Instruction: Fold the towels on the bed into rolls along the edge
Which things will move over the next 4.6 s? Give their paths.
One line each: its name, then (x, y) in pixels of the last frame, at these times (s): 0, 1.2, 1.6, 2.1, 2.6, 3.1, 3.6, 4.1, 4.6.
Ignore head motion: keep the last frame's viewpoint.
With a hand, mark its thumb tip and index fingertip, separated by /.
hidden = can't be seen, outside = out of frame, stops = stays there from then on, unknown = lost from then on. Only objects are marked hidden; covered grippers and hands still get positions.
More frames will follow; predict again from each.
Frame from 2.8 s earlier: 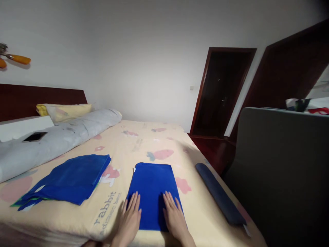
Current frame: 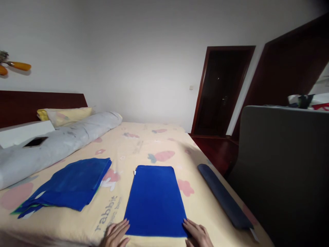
royal blue towel: (156, 200) (155, 192) (155, 191) (155, 191) (155, 191) (155, 192) (155, 202) (155, 199) (155, 199)
right hand: (187, 238)/(181, 223) (184, 210)/(181, 211) (184, 208)/(181, 207) (158, 220)/(154, 205) (177, 218)/(174, 204) (184, 215)/(178, 204) (187, 223)/(188, 227) (186, 212)/(182, 209) (162, 224)/(158, 207)

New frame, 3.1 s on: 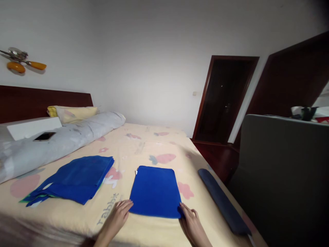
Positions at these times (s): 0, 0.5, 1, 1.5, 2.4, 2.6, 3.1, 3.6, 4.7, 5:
royal blue towel: (156, 192) (156, 202) (155, 200) (155, 200) (155, 199) stops
left hand: (125, 210)/(135, 204) (120, 223)/(127, 221) (124, 210)/(130, 203) (149, 224)/(155, 207) (127, 206)/(129, 203) (126, 202)/(130, 198) (145, 216)/(153, 201) (128, 209)/(137, 198) (145, 209)/(152, 195) (132, 207)/(139, 195)
right hand: (183, 217)/(177, 206) (186, 224)/(186, 228) (185, 214)/(181, 211) (160, 224)/(158, 207) (181, 206)/(179, 209) (180, 202)/(179, 203) (165, 215)/(161, 203) (182, 211)/(176, 201) (165, 208)/(160, 197) (178, 207)/(172, 196)

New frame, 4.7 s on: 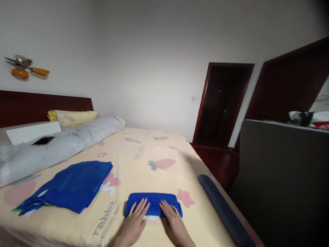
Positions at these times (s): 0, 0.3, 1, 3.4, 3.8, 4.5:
royal blue towel: (154, 204) (153, 204) (153, 193) (205, 170) (205, 171) (202, 163)
left hand: (143, 218)/(151, 203) (130, 216)/(138, 202) (130, 193)/(134, 187) outside/(162, 237) stops
right hand: (164, 217)/(159, 204) (178, 216)/(172, 204) (175, 194)/(173, 188) (212, 157)/(205, 151) (214, 162)/(208, 157) (213, 162)/(209, 156)

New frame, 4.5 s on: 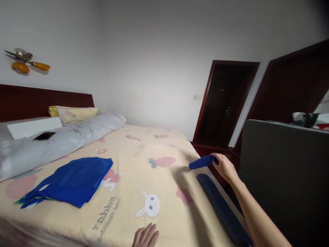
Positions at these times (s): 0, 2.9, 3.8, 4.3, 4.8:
royal blue towel: (203, 162) (207, 205) stops
lighter teal-blue towel: (79, 174) (116, 206) (137, 219) (145, 215) (139, 217)
left hand: outside/(158, 232) (153, 207)/(157, 211) (116, 192)/(116, 188) (130, 194)/(128, 193) (117, 191)/(117, 190)
right hand: (214, 161)/(210, 155) (169, 219)/(162, 220) (159, 206)/(156, 203) (131, 190)/(130, 195) (151, 187)/(150, 188)

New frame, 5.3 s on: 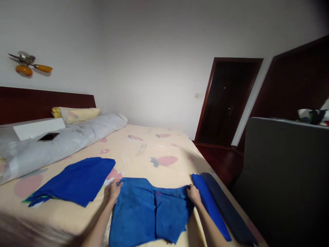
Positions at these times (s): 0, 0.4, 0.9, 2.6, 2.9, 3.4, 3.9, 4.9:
lighter teal-blue towel: (151, 211) (146, 202) (148, 201) (151, 215) (148, 214) (149, 211) stops
right hand: (186, 187)/(186, 187) (194, 183)/(193, 182) (191, 196)/(192, 197) (212, 233)/(216, 235) (190, 187)/(186, 182) (194, 187)/(192, 182) (194, 185)/(194, 182) (195, 188)/(195, 184)

